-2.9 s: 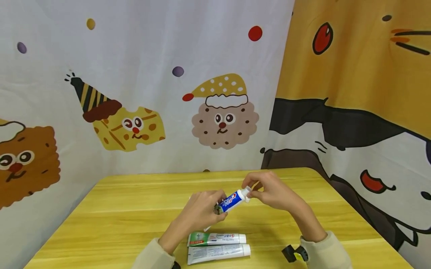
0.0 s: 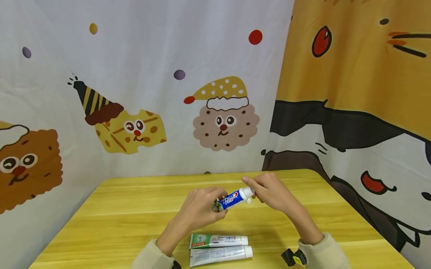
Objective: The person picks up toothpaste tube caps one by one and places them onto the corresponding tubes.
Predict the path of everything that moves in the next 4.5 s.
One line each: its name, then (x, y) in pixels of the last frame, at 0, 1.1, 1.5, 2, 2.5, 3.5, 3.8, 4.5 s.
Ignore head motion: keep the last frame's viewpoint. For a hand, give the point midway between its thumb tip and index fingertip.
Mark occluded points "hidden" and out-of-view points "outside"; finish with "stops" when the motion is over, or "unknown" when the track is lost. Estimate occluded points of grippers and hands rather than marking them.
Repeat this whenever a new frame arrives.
right hand: (249, 190) (247, 195) (246, 196) (246, 198) (246, 200) (250, 200) (249, 197) (249, 194)

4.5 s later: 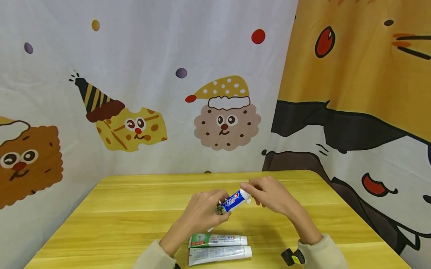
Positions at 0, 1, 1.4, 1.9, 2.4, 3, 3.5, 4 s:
large white cap: (246, 191) hidden hidden hidden hidden (246, 192) (245, 192) (244, 206)
left hand: (231, 209) (232, 210) (233, 212) (234, 213) (232, 210) (229, 207) (228, 205) (223, 214)

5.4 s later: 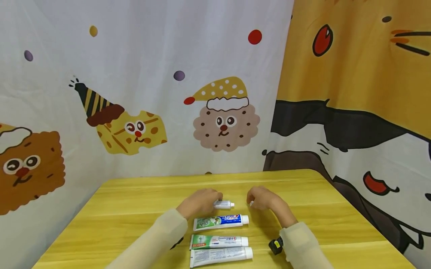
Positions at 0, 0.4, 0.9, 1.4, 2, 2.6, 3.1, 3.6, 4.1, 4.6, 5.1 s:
small silver-white toothpaste tube: (215, 205) (215, 200) (222, 195) (222, 197) (221, 198) (221, 197) (221, 198) (222, 200) (224, 200) (219, 194) (217, 197)
small white cap: (251, 203) (248, 194) (244, 181) (248, 172) (243, 184) (242, 184) hidden hidden hidden (236, 181) (236, 190)
left hand: (220, 208) (220, 201) (229, 195) (230, 197) (228, 198) (228, 198) (229, 198) (231, 200) (233, 200) (224, 195) (223, 197)
right hand: (252, 206) (251, 203) (244, 184) (247, 174) (244, 185) (244, 186) (243, 186) (242, 188) (242, 189) (240, 181) (241, 182)

